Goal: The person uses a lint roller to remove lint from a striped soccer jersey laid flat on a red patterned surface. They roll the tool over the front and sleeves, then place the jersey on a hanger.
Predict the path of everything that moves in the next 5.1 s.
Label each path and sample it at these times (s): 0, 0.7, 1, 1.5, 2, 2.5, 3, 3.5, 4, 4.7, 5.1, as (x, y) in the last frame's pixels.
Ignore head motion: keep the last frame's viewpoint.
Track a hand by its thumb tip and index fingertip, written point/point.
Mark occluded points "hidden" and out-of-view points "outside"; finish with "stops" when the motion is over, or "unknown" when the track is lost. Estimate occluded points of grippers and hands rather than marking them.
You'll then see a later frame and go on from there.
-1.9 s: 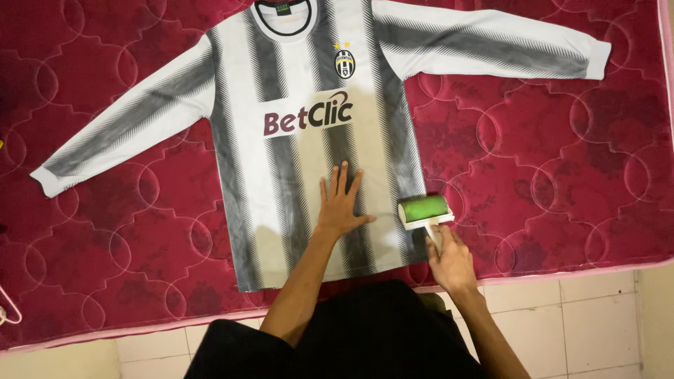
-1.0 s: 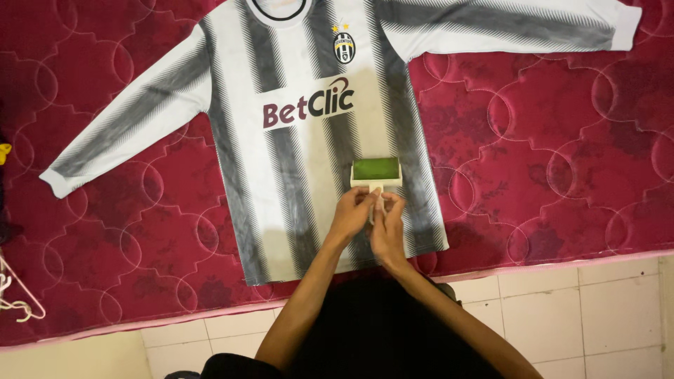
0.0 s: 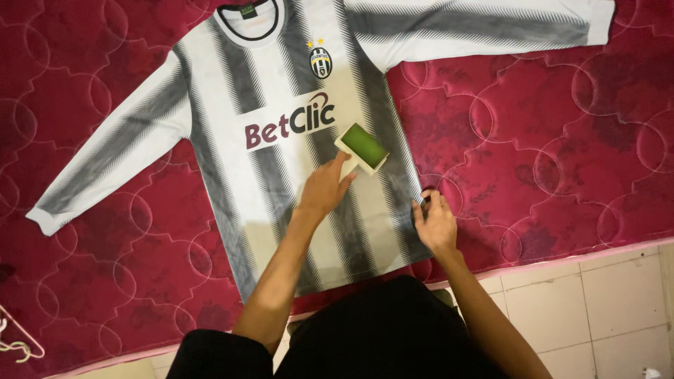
green lint roller with white handle: (359, 151) (404, 111) (392, 127) (365, 166) (396, 139) (387, 163) (374, 178) (406, 156) (378, 188) (383, 176) (336, 183)
left hand: (354, 174)/(348, 155) (393, 131)/(388, 113) (384, 148)/(379, 130) (353, 186)/(352, 169) (383, 159)/(382, 141) (376, 184)/(372, 165) (362, 197)/(360, 180) (395, 174)/(393, 156) (368, 210)/(365, 191) (381, 201)/(366, 176) (353, 226)/(319, 197)
right hand: (415, 204)/(425, 195) (414, 200)/(425, 196) (421, 205)/(429, 199) (421, 207)/(433, 203) (420, 206)/(430, 203) (420, 204)/(431, 202) (420, 203)/(430, 201) (419, 202)/(429, 199) (419, 200)/(429, 198) (401, 206)/(397, 211) (348, 208)/(344, 206)

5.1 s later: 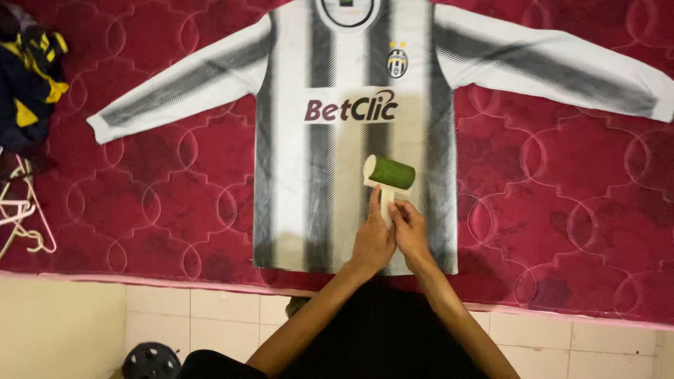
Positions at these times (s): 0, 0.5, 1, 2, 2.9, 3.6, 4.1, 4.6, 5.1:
green lint roller with white handle: (390, 179) (371, 182) (359, 149) (342, 75) (366, 158) (361, 105) (354, 64) (364, 108) (378, 162)
left hand: (395, 223)/(371, 187) (358, 220)/(326, 181) (348, 172)/(319, 133) (350, 176)/(320, 138) (348, 176)/(317, 136) (348, 176)/(317, 137) (347, 176)/(317, 137) (347, 177)/(315, 137) (340, 167)/(318, 139)
right hand: (392, 206)/(387, 204) (390, 201)/(382, 204) (358, 179)/(366, 165) (340, 103)/(347, 92) (369, 184)/(378, 173) (360, 135)/(369, 122) (353, 93)/(360, 79) (363, 138)/(370, 124) (381, 190)/(387, 179)

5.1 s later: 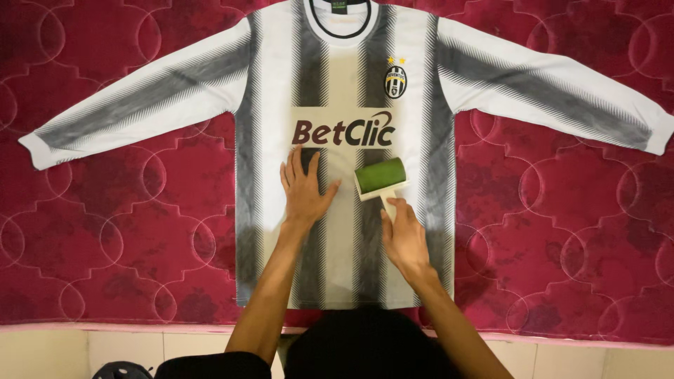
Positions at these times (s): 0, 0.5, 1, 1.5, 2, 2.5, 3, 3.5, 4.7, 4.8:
green lint roller with white handle: (382, 181) (389, 156) (382, 107) (382, 101) (402, 168) (426, 177) (416, 112) (416, 103) (444, 137) (445, 126)
left hand: (339, 183)/(315, 152) (383, 193)/(357, 140) (383, 193)/(354, 142) (383, 196)/(354, 143) (384, 196)/(356, 144) (385, 196)/(355, 142) (385, 194)/(355, 142) (384, 194)/(355, 142) (408, 197)/(388, 146) (408, 198)/(388, 145)
right hand: (386, 212)/(392, 200) (390, 189)/(398, 178) (380, 138)/(388, 125) (381, 133)/(389, 118) (403, 201)/(410, 188) (426, 209)/(431, 199) (412, 146)/(419, 133) (412, 139)/(420, 126) (438, 168)/(446, 157) (439, 157)/(446, 145)

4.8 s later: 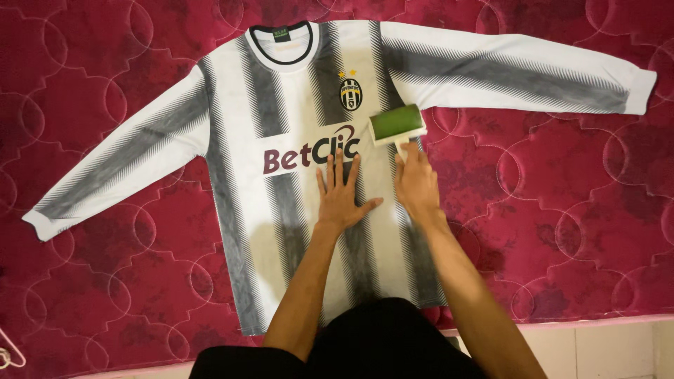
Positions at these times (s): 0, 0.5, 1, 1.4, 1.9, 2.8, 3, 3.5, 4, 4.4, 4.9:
green lint roller with white handle: (398, 127) (392, 110) (412, 168) (401, 192) (364, 178) (424, 137) (420, 139) (382, 162) (359, 190) (347, 183) (330, 167)
left hand: (383, 202)/(354, 156) (382, 202)/(355, 158) (395, 219)/(386, 198) (403, 224)/(404, 219) (344, 199)/(348, 199) (410, 151)/(406, 136) (407, 150)/(404, 134) (370, 177)/(366, 160) (352, 226)/(328, 202) (322, 230)/(298, 210) (301, 181)/(280, 155)
right hand: (399, 157)/(404, 145) (394, 140)/(401, 128) (414, 196)/(421, 185) (411, 227)/(413, 221) (412, 213)/(422, 206) (423, 203)/(430, 204) (424, 203)/(430, 203) (421, 208)/(429, 207) (355, 220)/(353, 212) (360, 203)/(357, 197) (334, 195)/(342, 174)

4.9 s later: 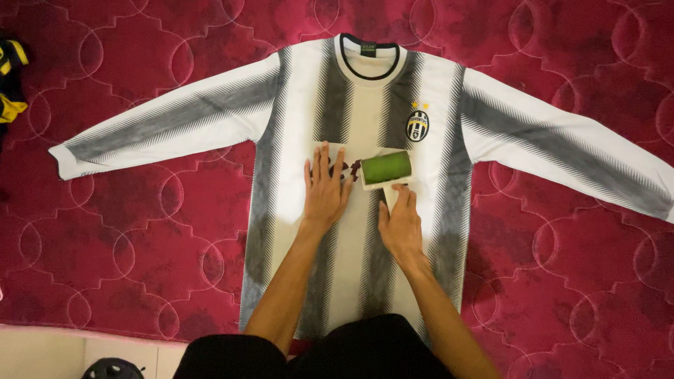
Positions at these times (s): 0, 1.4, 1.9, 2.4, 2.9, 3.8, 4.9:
green lint roller with white handle: (386, 174) (379, 130) (400, 185) (401, 132) (393, 79) (408, 154) (417, 108)
left hand: (350, 179)/(339, 148) (353, 176)/(340, 145) (353, 174)/(341, 144) (390, 174)/(368, 134) stops
right hand: (382, 203)/(396, 184) (375, 161)/(385, 142) (402, 215)/(409, 199) (400, 161)/(407, 144) (390, 107)/(399, 90) (405, 186)/(414, 167) (415, 138)/(424, 121)

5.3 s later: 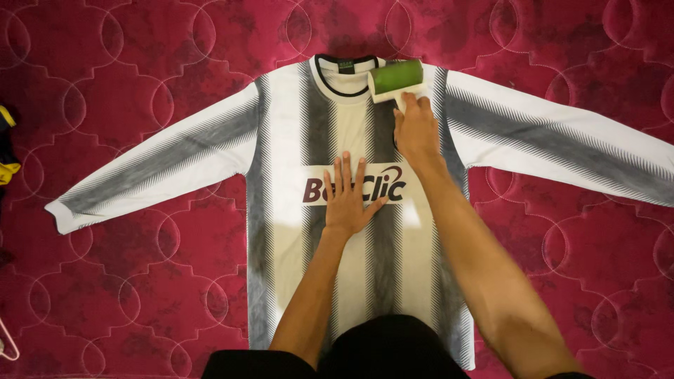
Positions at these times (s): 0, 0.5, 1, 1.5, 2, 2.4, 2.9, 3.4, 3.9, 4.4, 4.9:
green lint roller with white handle: (398, 83) (406, 116) (429, 182) (449, 206) (434, 155) (424, 109) (426, 127) (437, 197) (414, 154) (396, 93) (388, 62)
left hand: (387, 199)/(359, 159) (385, 200)/(358, 160) (383, 199)/(357, 159) (383, 197)/(360, 158) (404, 192)/(377, 142) (404, 192)/(376, 141) (404, 193)/(375, 142) (401, 194)/(373, 142) stops
right hand: (397, 112)/(405, 96) (407, 146)/(414, 127) (430, 217)/(434, 197) (453, 236)/(458, 217) (434, 186)/(440, 168) (422, 139)/(429, 120) (425, 160)/(432, 141) (435, 230)/(443, 211) (415, 186)/(421, 167) (395, 124)/(402, 105) (387, 94)/(395, 73)

